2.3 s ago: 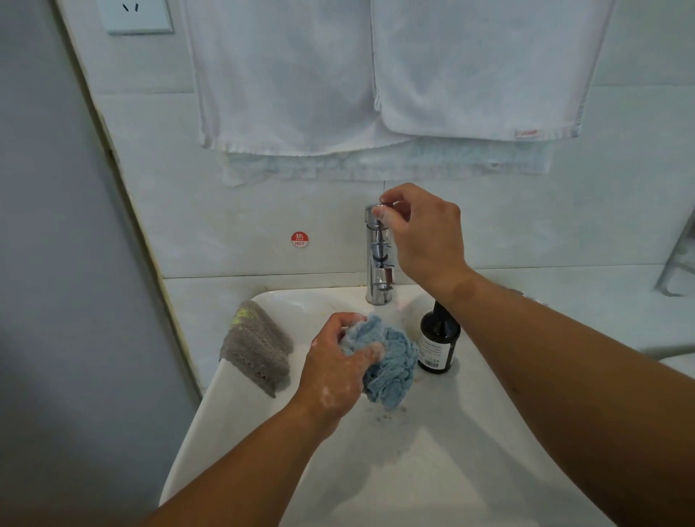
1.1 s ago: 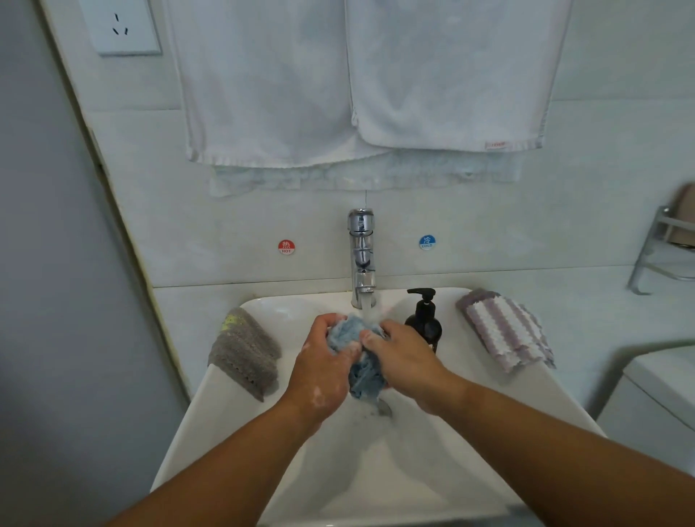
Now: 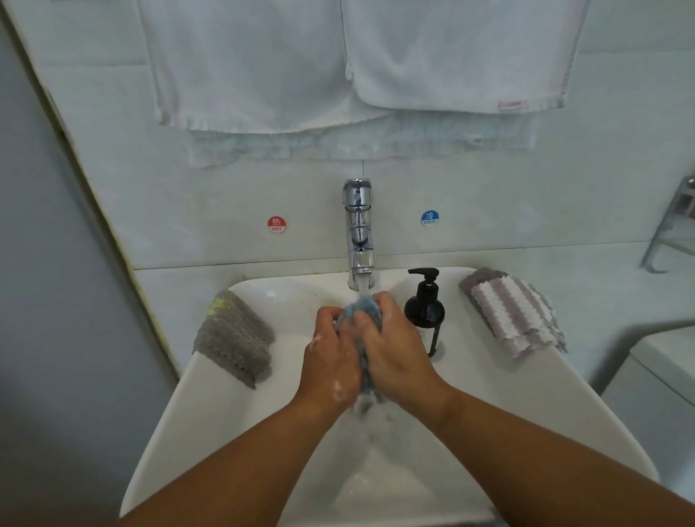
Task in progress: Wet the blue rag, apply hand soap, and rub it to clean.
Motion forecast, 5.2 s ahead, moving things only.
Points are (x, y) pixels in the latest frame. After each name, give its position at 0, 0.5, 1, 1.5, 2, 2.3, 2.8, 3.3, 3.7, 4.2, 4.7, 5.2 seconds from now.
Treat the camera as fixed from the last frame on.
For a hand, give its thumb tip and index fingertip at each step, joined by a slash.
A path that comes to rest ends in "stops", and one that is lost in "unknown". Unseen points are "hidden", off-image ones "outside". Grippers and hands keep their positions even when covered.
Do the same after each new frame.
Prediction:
blue rag: (363, 331) (370, 344) (369, 364) (367, 353) (369, 352) (372, 346) (374, 352) (372, 353) (370, 335) (362, 326) (363, 336) (365, 358)
left hand: (346, 305)/(350, 308) (355, 303)/(361, 312) (361, 316)/(363, 306) (349, 316)/(349, 313) (344, 312)/(349, 312) (343, 311)/(343, 308) (360, 316)/(360, 309) (374, 329)/(368, 319) (376, 327)/(373, 325) (348, 316)/(345, 302) (356, 314)/(358, 307) (350, 302)/(366, 333)
right hand: (358, 304)/(355, 303) (367, 292)/(361, 307) (355, 312)/(350, 322) (369, 307)/(370, 307) (382, 300)/(374, 323) (392, 294)/(385, 309) (374, 300)/(372, 310) (360, 308)/(366, 309) (373, 302)/(378, 295) (371, 309)/(371, 301) (363, 307)/(360, 304) (361, 304)/(348, 339)

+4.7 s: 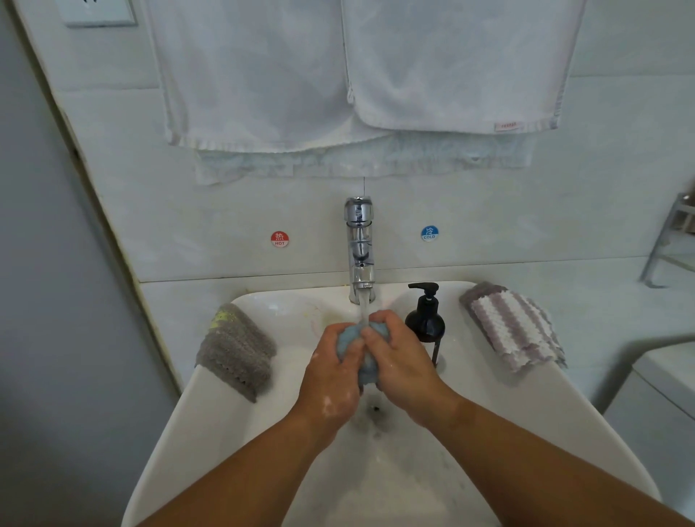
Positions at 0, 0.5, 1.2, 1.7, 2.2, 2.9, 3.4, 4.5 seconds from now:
blue rag: (364, 350) (366, 372) (371, 351) (367, 352) (371, 363) (365, 359) (368, 344) (364, 353)
left hand: (357, 328)/(358, 321) (350, 317)/(367, 347) (358, 310)/(361, 325) (348, 320)/(354, 321) (357, 317)/(360, 331) (358, 327)/(355, 327) (370, 331)/(369, 317) (362, 331)/(355, 317)
right hand: (364, 321)/(361, 319) (362, 318)/(349, 353) (365, 310)/(356, 338) (362, 324)/(356, 319) (371, 305)/(359, 337) (369, 317)/(358, 314) (383, 304)/(377, 312) (360, 325)/(356, 319)

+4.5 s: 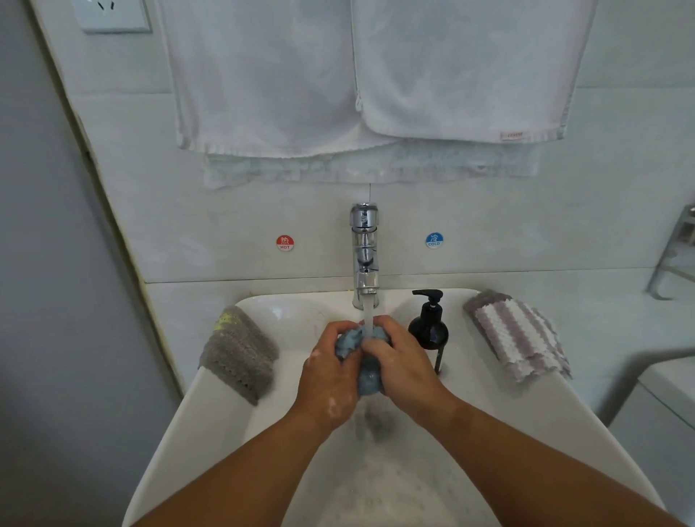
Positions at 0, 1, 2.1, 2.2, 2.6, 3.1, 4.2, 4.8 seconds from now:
blue rag: (367, 359) (370, 344) hidden hidden (368, 359) (369, 344) (367, 352) (366, 351)
left hand: (365, 337)/(358, 323) (358, 319)/(361, 313) (356, 325)/(358, 346) (353, 321)/(368, 352) (352, 326)/(364, 331) (357, 326)/(362, 317) (348, 327)/(357, 330) (347, 322)/(355, 332)
right hand: (364, 330)/(359, 325) (368, 315)/(362, 309) (366, 319)/(358, 362) (371, 317)/(358, 356) (367, 331)/(364, 325) (367, 323)/(367, 311) (367, 323)/(362, 331) (366, 322)/(358, 331)

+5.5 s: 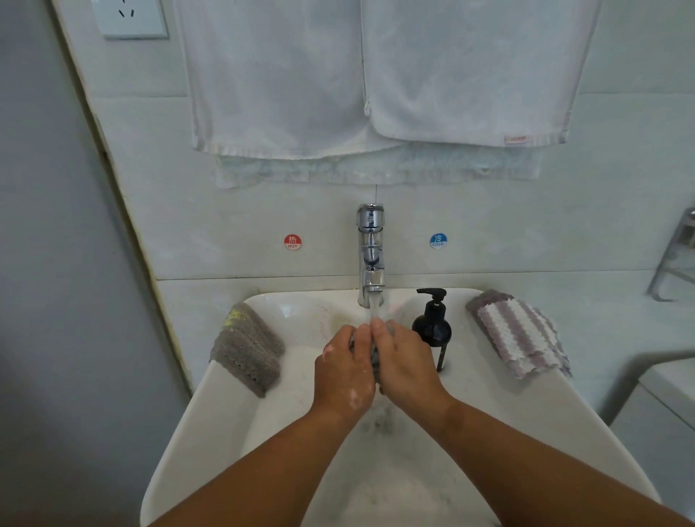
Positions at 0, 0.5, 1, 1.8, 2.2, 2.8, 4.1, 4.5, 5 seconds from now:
blue rag: (375, 356) (374, 344) (383, 344) (368, 244) (371, 255) (373, 351) hidden hidden (376, 363)
left hand: (362, 320)/(373, 340) (363, 320)/(368, 320) (373, 318)/(378, 320) (353, 219)/(358, 222) (354, 235)/(361, 237) (357, 312)/(363, 327) (356, 328)/(372, 352) (366, 349)/(362, 335) (362, 326)/(378, 337)
right hand: (377, 315)/(366, 345) (375, 317)/(368, 319) (386, 316)/(379, 322) (372, 214)/(369, 194) (374, 229)/(368, 212) (370, 314)/(361, 331) (375, 325)/(363, 352) (380, 331)/(373, 351) (383, 322)/(370, 355)

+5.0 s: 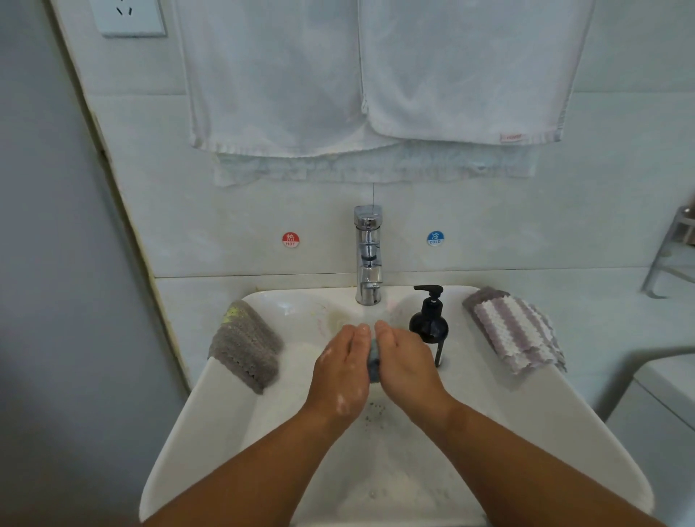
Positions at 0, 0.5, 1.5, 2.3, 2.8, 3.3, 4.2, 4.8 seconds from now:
blue rag: (374, 359) (372, 358) (370, 358) (364, 343) (366, 346) (368, 359) (364, 346) (364, 354)
left hand: (360, 322)/(376, 333) (352, 318)/(367, 343) (355, 320)/(374, 340) (347, 320)/(350, 316) (350, 313)/(353, 316) (357, 322)/(337, 321) (337, 329)/(340, 315) (284, 307)/(295, 309)
right hand: (380, 318)/(368, 351) (369, 320)/(361, 339) (372, 318)/(362, 341) (385, 325)/(374, 319) (378, 307)/(370, 305) (383, 330)/(358, 312) (386, 339)/(372, 323) (411, 336)/(409, 336)

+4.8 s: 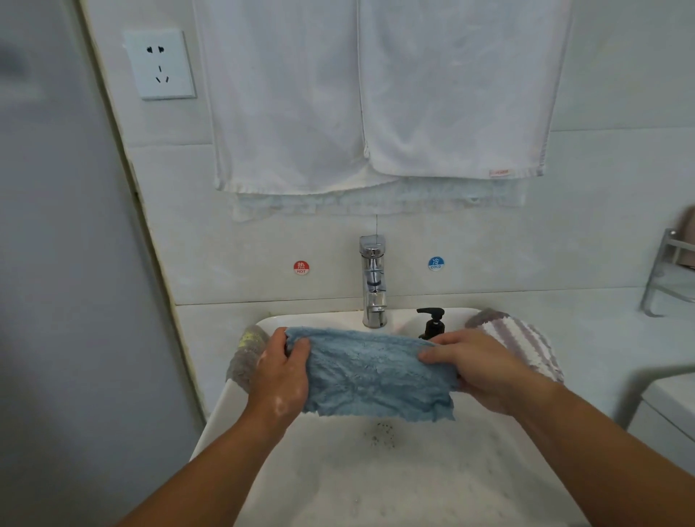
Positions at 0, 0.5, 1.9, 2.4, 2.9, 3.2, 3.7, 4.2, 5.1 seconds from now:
blue rag: (371, 374) (367, 355) (370, 354) (373, 378) (379, 378) (383, 391) (390, 391) (385, 384) (527, 392)
left hand: (297, 330)/(307, 333) (295, 320)/(302, 327) (291, 317)/(294, 340) (357, 341)/(358, 343) (362, 360)/(372, 347) (356, 363)/(351, 352) (356, 369)/(348, 365) (361, 373)/(354, 341) (501, 402)/(490, 351)
right hand: (415, 357)/(414, 357) (425, 308)/(423, 319) (440, 303)/(453, 334) (376, 340)/(372, 334) (379, 341)/(376, 333) (388, 343)/(378, 341) (399, 339)/(389, 342) (412, 326)/(403, 334) (554, 400)/(529, 352)

